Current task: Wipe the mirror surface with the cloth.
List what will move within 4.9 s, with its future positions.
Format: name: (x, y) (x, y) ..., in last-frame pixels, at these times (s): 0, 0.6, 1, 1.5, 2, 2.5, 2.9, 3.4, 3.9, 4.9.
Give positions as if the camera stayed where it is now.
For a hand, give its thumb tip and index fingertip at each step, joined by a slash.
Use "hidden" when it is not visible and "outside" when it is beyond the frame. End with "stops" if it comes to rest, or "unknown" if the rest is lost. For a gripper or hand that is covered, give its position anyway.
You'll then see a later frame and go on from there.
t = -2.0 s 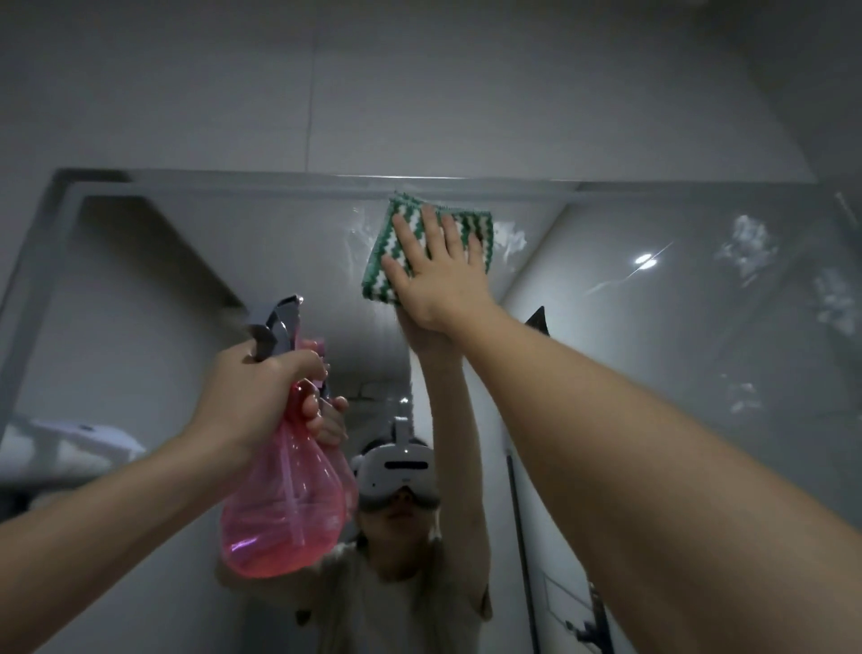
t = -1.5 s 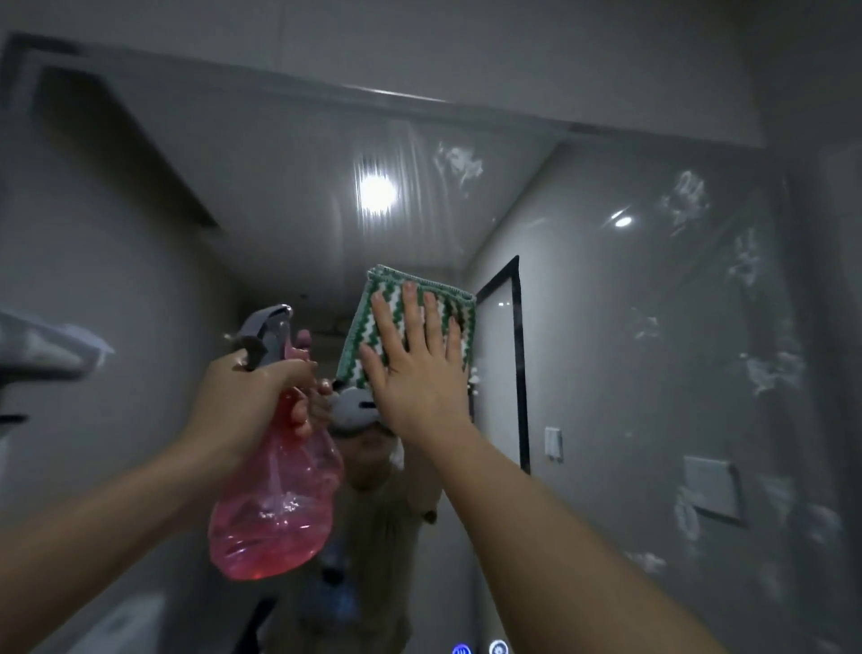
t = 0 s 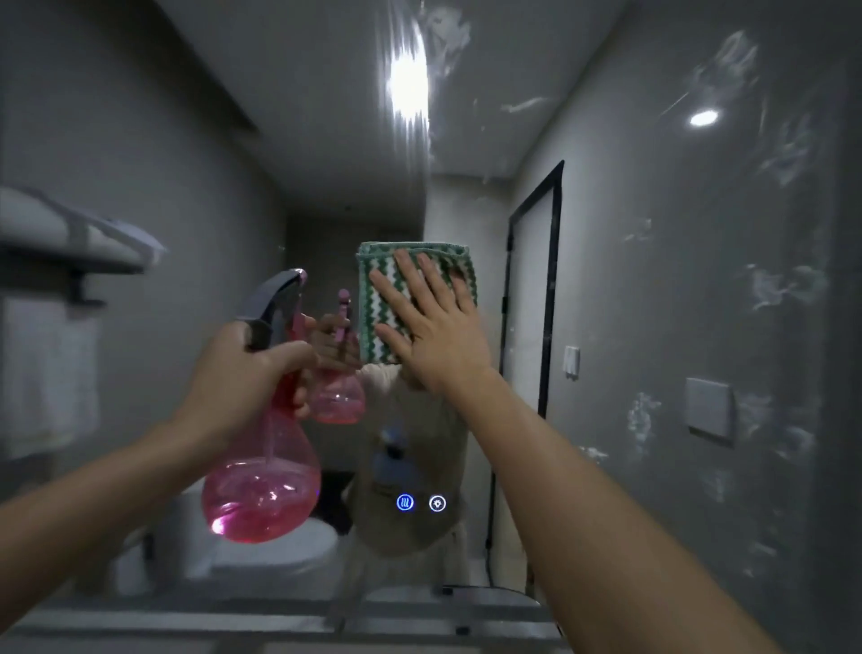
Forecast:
green and white zigzag cloth: (415, 302) (570, 310) (429, 361) (324, 387) (540, 322) (404, 378) (410, 397) (552, 392) (468, 406) (568, 441)
pink spray bottle: (267, 429) (350, 481) (283, 488) (148, 497) (316, 514) (259, 531) (277, 570) (347, 581) (371, 585) outside
left hand: (312, 357)/(318, 345) (402, 402)/(395, 376) (330, 411)/(335, 383) (206, 412)/(216, 377) (357, 442)/(364, 423) (298, 464)/(300, 454) (322, 492)/(318, 475) (384, 513)/(375, 489) (402, 516)/(385, 503) (496, 605)/(496, 588)
right hand: (382, 319)/(378, 263) (524, 319)/(544, 271) (389, 377)/(404, 328) (292, 418)/(286, 369) (492, 335)/(508, 282) (356, 398)/(384, 348) (382, 422)/(381, 371) (507, 403)/(537, 360) (420, 422)/(440, 375) (524, 457)/(544, 412)

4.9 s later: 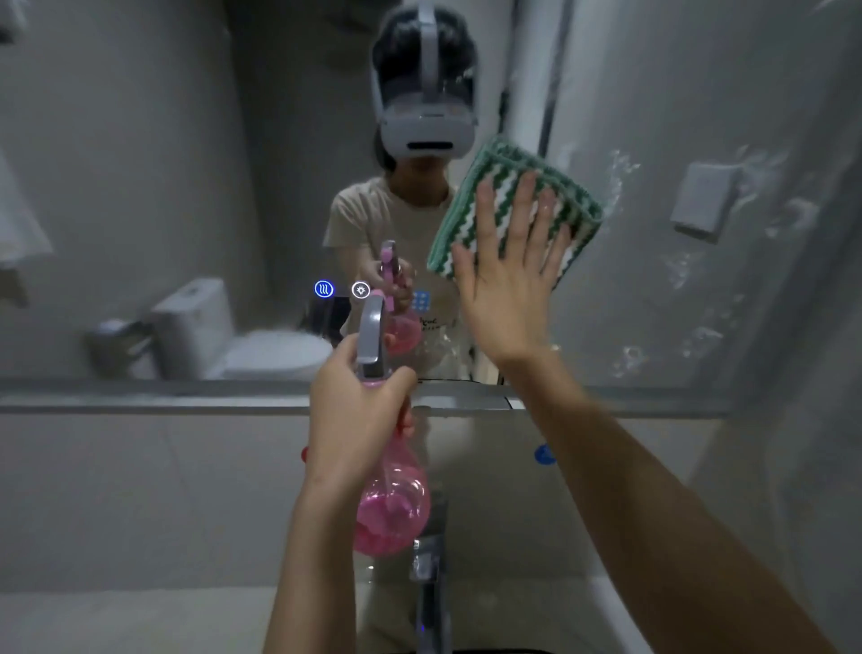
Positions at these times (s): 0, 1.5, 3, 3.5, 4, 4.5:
green and white zigzag cloth: (516, 218) (435, 360) (457, 347) (480, 360) (210, 360) (199, 331)
pink spray bottle: (385, 438) (352, 521) (395, 514) (392, 521) (159, 543) (163, 530)
left hand: (407, 378)/(405, 362) (368, 461)/(370, 430) (412, 456)/(413, 416) (408, 456)/(401, 443) (175, 474)/(159, 457) (177, 462)/(165, 430)
right hand: (460, 238)/(491, 184) (389, 386)/(404, 342) (435, 379)/(422, 339) (442, 384)/(437, 340) (213, 397)/(163, 360) (190, 368)/(152, 326)

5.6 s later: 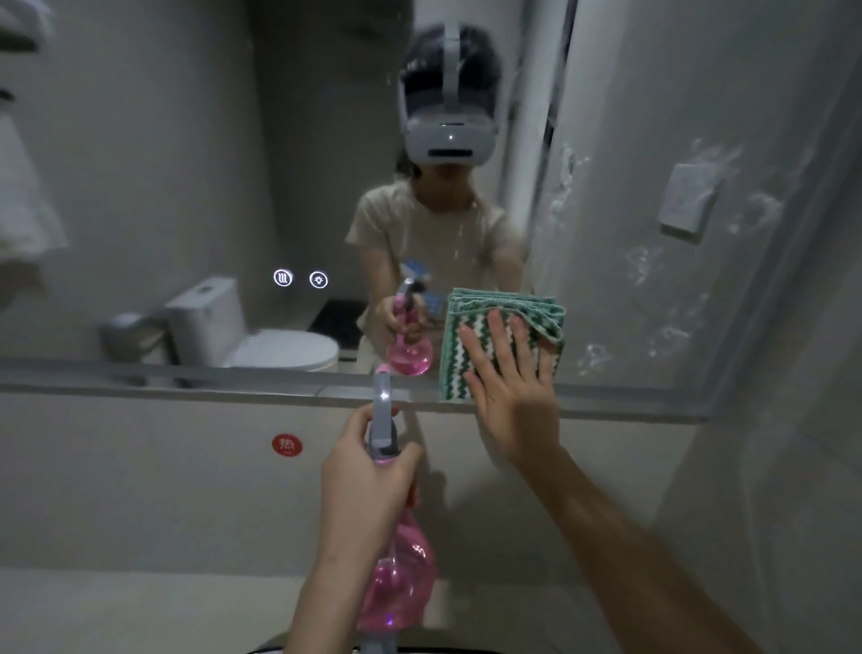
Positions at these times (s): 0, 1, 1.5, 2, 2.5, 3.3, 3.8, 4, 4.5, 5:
green and white zigzag cloth: (502, 344) (247, 351) (298, 351) (560, 335) (571, 326) (528, 335) (612, 336) (604, 334) (439, 360) (501, 348)
pink spray bottle: (395, 510) (145, 495) (208, 503) (494, 530) (481, 508) (420, 525) (524, 521) (499, 516) (378, 528) (448, 516)
left hand: (410, 448)/(405, 419) (168, 426)/(153, 414) (230, 436)/(210, 431) (499, 465)/(495, 442) (491, 447)/(489, 420) (436, 458)/(426, 445) (540, 455)/(538, 424) (515, 458)/(507, 435) (395, 455)/(383, 423) (462, 454)/(456, 432)
right hand: (469, 363)/(469, 323) (219, 373)/(208, 334) (281, 379)/(261, 341) (529, 361)/(526, 317) (523, 346)/(559, 301) (501, 360)/(497, 311) (577, 358)/(587, 312) (560, 356)/(585, 309) (412, 386)/(420, 339) (479, 379)/(468, 336)

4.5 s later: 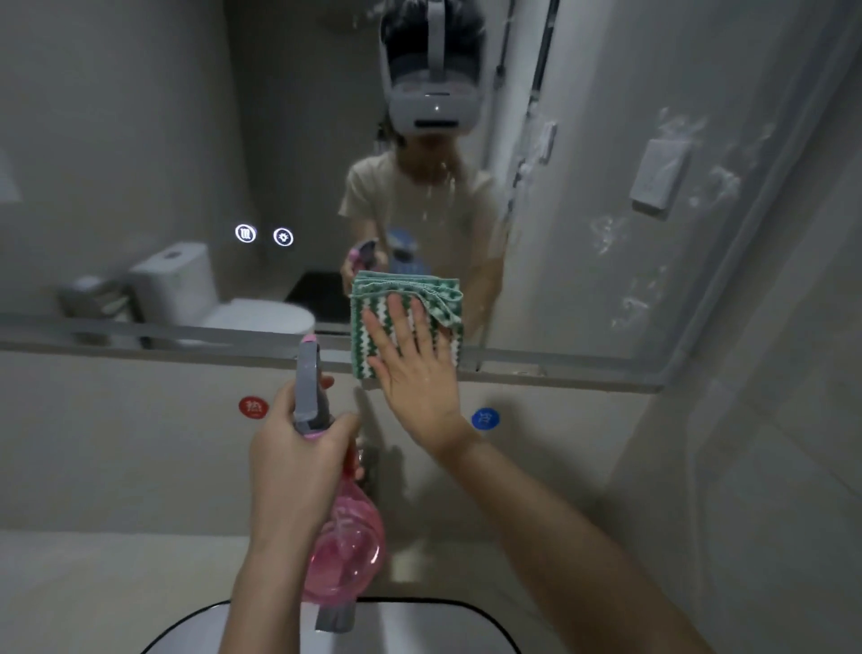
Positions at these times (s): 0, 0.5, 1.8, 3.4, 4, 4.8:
green and white zigzag cloth: (407, 324) (468, 313) (371, 316) hidden (585, 170) outside
pink spray bottle: (337, 479) (405, 468) (302, 476) (574, 411) (604, 306) (652, 72)
left hand: (356, 411)/(345, 380) (422, 410)/(416, 389) (332, 406)/(316, 375) (619, 340)/(620, 308) (656, 234)/(643, 234) outside
right hand: (379, 349)/(387, 301) (445, 344)/(436, 301) (353, 350)/(334, 306) unknown

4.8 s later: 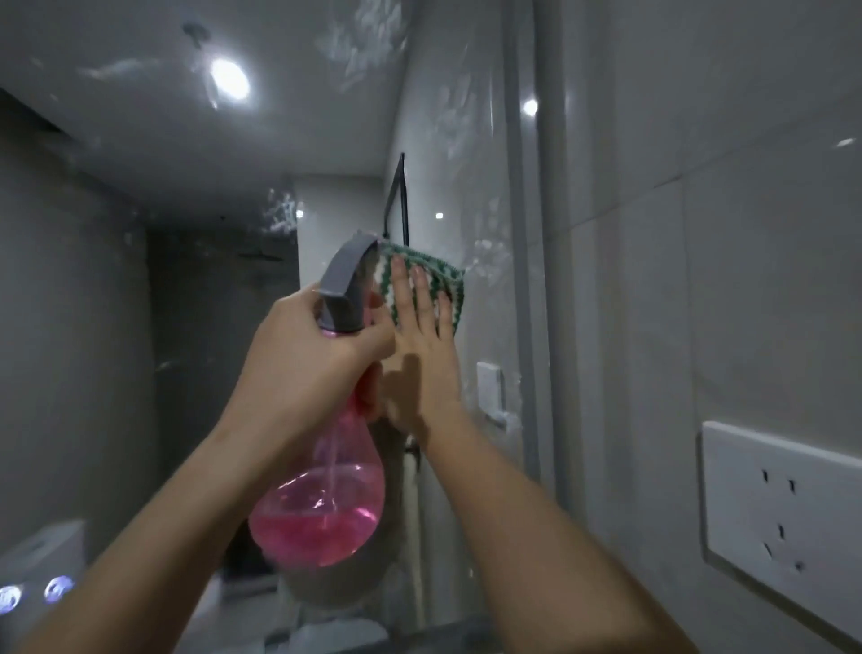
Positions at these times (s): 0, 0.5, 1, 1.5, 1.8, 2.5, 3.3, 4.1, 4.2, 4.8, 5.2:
green and white zigzag cloth: (419, 293) (414, 302) (410, 253) (408, 252) (408, 252) (407, 254) (301, 244) (304, 515) (302, 519) (353, 440) (194, 532)
pink spray bottle: (327, 425) (333, 255) (303, 224) (276, 195) (274, 203) (143, 259) outside outside outside outside outside
left hand: (389, 338)/(383, 335) (378, 184)/(375, 181) (354, 166)/(352, 164) (329, 144)/(326, 145) (332, 148)/(328, 142) (198, 192)/(189, 197) outside (151, 564)/(156, 545) (178, 597)/(175, 579) (192, 604)/(161, 623) outside
right hand: (357, 332)/(374, 267) (359, 327)/(368, 276) (372, 268)/(384, 214) (374, 264)/(385, 218) (371, 273)/(385, 220) (367, 256)/(384, 217) (256, 261)/(272, 202) (265, 556)/(260, 491) (267, 565)/(260, 499) (313, 462)/(344, 408) (142, 590)/(141, 525)

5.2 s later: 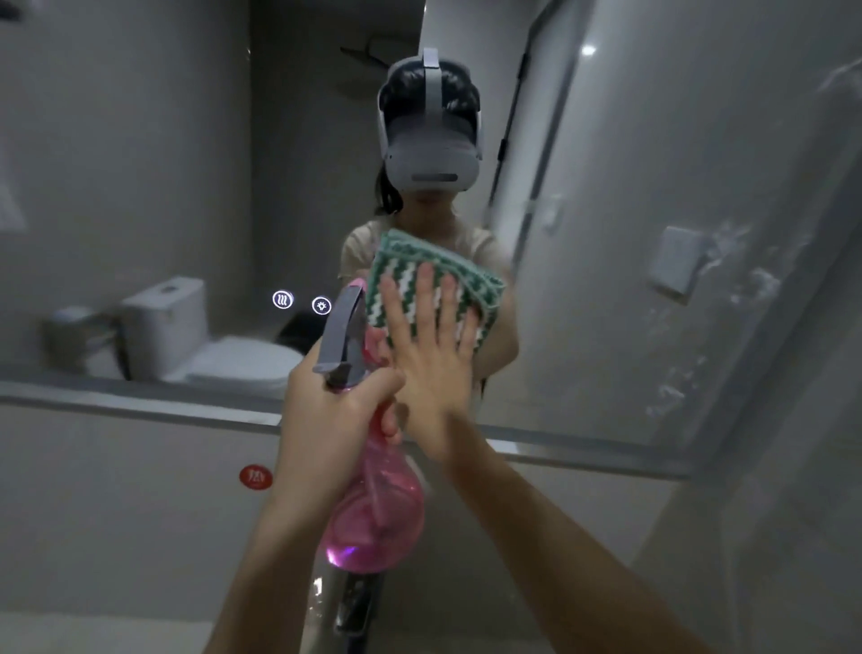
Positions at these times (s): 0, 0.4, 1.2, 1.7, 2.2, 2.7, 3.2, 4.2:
green and white zigzag cloth: (432, 297) (555, 258) (573, 230) (477, 235) (682, 291) (656, 263) (374, 168) (733, 175)
pink spray bottle: (370, 445) (480, 444) (497, 430) (420, 428) (580, 453) (509, 433) (311, 434) (557, 408)
left hand: (404, 373)/(393, 353) (524, 371)/(500, 370) (541, 362)/(507, 363) (456, 346)/(430, 367) (622, 385)/(597, 392) (552, 363)/(533, 367) (354, 344)/(308, 360) (592, 343)/(595, 334)
right hand: (379, 332)/(398, 274) (510, 286)/(527, 226) (516, 239)/(554, 179) (431, 263)/(440, 202) (624, 303)/(667, 252) (605, 251)/(649, 216) (316, 198)/(328, 130) (669, 192)/(706, 130)

